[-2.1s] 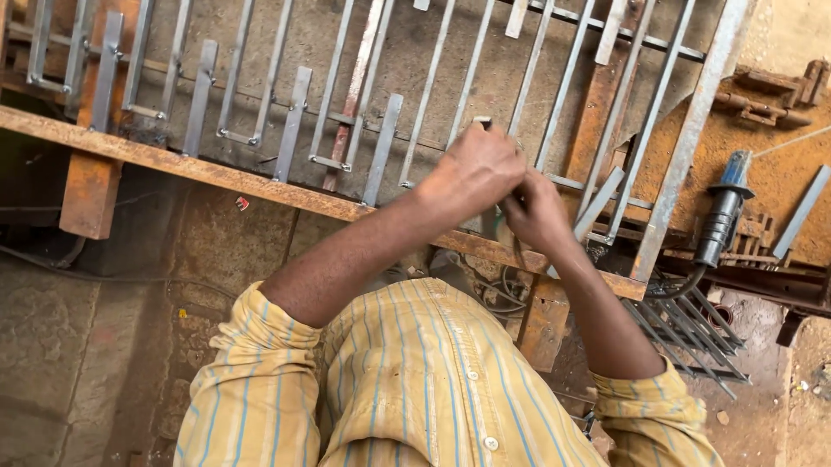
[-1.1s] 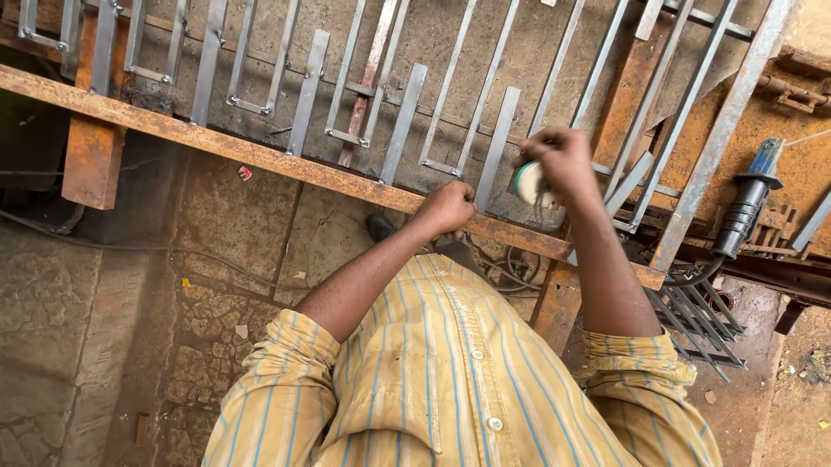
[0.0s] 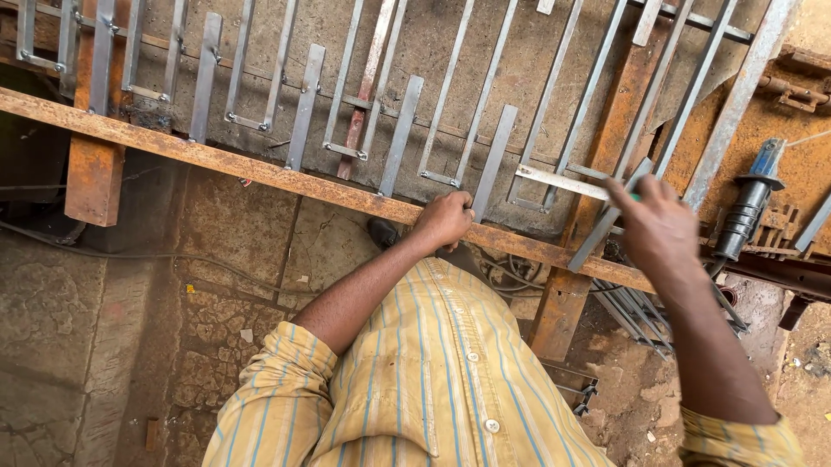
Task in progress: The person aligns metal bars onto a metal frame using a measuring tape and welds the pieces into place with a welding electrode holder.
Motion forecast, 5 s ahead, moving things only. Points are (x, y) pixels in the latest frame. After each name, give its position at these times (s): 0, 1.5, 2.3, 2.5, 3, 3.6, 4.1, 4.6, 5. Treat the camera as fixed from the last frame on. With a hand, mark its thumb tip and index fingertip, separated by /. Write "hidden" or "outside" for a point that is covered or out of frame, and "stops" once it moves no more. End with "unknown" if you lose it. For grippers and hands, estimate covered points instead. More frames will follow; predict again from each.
white and green measuring tape: (639, 201) (657, 156) (603, 210) (594, 211) (604, 201) (598, 135) (588, 141) stops
right hand: (635, 219)/(605, 189) (655, 172)/(631, 149) (602, 224)/(580, 204) (592, 229)/(571, 205) (591, 218)/(581, 194) (591, 138)/(598, 117) (801, 189)/(822, 194) (729, 215)/(766, 208) (734, 232)/(767, 222)

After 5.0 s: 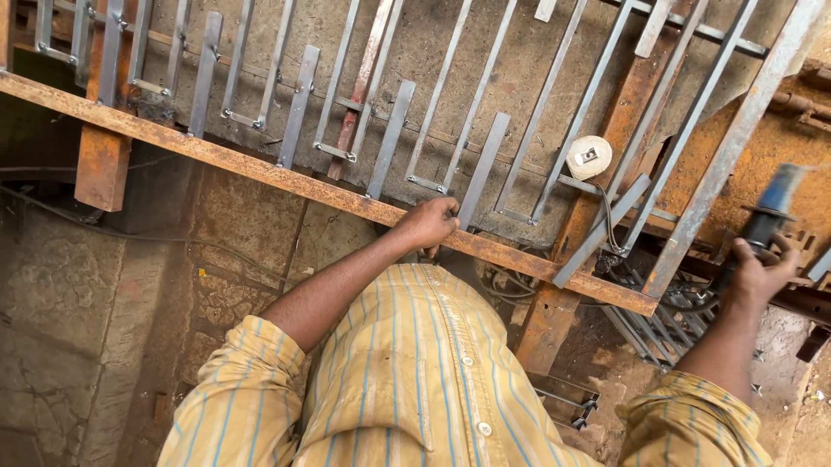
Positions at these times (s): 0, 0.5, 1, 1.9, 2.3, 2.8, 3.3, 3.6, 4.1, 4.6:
short grey flat metal bar: (483, 170) (478, 170) (480, 163) (480, 163) (476, 163) (478, 161) (473, 158) (475, 157) (472, 152) (459, 142)
black and blue welding electrode holder: (763, 224) (807, 335) (609, 308) (568, 277) (571, 273) (584, 267) (700, 248) (771, 227) (652, 225) (596, 206)
left hand: (455, 226)/(454, 214) (453, 223)/(451, 209) (455, 218)/(453, 205) (455, 216)/(454, 204) (455, 216)/(454, 205) (453, 215)/(451, 204) (450, 213)/(448, 201) (447, 210)/(448, 199) (435, 207)/(444, 191) (442, 158)/(448, 147)
right hand: (742, 245)/(779, 236) outside (616, 308)/(607, 308) (566, 277)/(562, 274) (571, 274)/(568, 272) (592, 260)/(581, 266) (750, 242)/(688, 241) (776, 227)/(722, 239) (660, 216)/(655, 221) (591, 196)/(602, 201)

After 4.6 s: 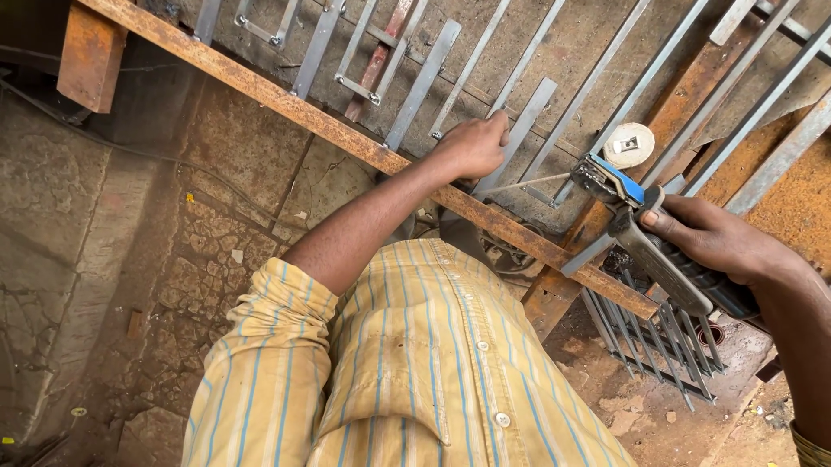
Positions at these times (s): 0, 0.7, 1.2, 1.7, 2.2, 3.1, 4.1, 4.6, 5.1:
short grey flat metal bar: (515, 137) (518, 125) (521, 125) (506, 155) stops
short grey flat metal bar: (599, 248) (599, 248) (599, 248) (599, 248) (599, 248) (599, 248) (599, 248) (605, 213) (554, 237)
white and green measuring tape: (628, 144) (628, 144) (628, 144) (628, 144) (628, 144) (628, 144) (590, 275) (556, 277) (491, 314)
black and blue welding electrode holder: (656, 231) (652, 217) (648, 208) (702, 227) (726, 230) (767, 234) stops
left hand: (489, 150)/(496, 140) (508, 145)/(500, 125) (502, 139)/(499, 123) (493, 73)/(501, 60) (507, 116)/(508, 110) (506, 268)/(508, 254) (447, 277)/(453, 268) (438, 265)/(444, 255) (497, 242)/(507, 224)
right hand: (643, 218)/(646, 223) (635, 208)/(641, 209) (634, 201)/(647, 187) (715, 225)/(712, 219) unknown

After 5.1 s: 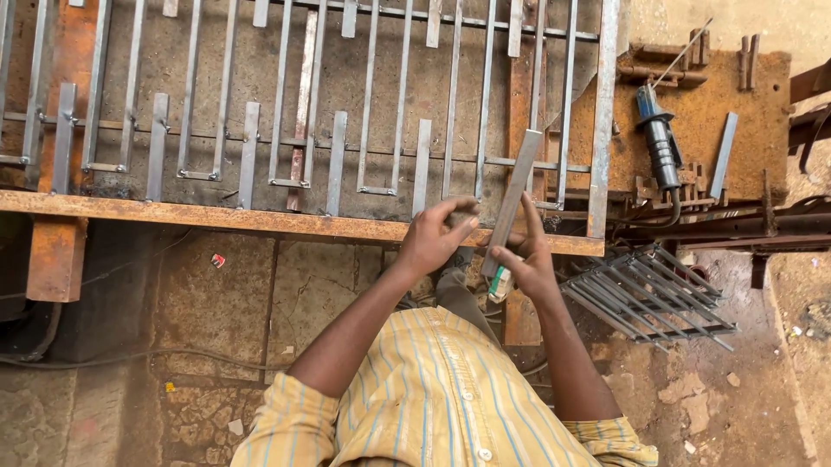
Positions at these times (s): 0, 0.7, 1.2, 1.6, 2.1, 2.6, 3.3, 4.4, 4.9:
short grey flat metal bar: (513, 201) (499, 201) (510, 179) (505, 168) (505, 171) (506, 172) stops
white and green measuring tape: (501, 282) (552, 247) (535, 131) (605, 135) (596, 136) (560, 141) (628, 157) (615, 134) (615, 132)
left hand: (471, 224)/(472, 209) (484, 185)/(481, 179) (488, 225)/(492, 209) (502, 221)/(498, 212) (505, 225)/(499, 220) (503, 223)/(495, 217) (501, 225)/(497, 223) (502, 228)/(493, 214) (503, 227)/(494, 212)
right hand: (494, 249)/(527, 194) (531, 237)/(518, 215) (530, 140)/(522, 137) (592, 91)/(592, 68) (598, 120)/(593, 115) (551, 155)/(547, 136) (625, 168)/(599, 160) (605, 144)/(591, 137) (605, 142)/(591, 135)

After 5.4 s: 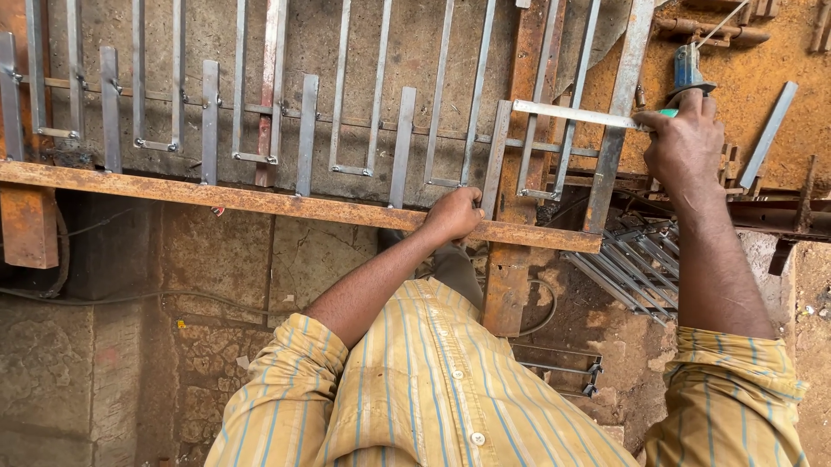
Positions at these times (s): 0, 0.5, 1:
white and green measuring tape: (669, 121) (663, 128) (612, 191)
left hand: (479, 215)/(476, 195) (477, 216)/(473, 194) (480, 214)/(472, 221)
right hand: (657, 132)/(641, 122) (654, 140)/(635, 128) (602, 202)/(586, 190)

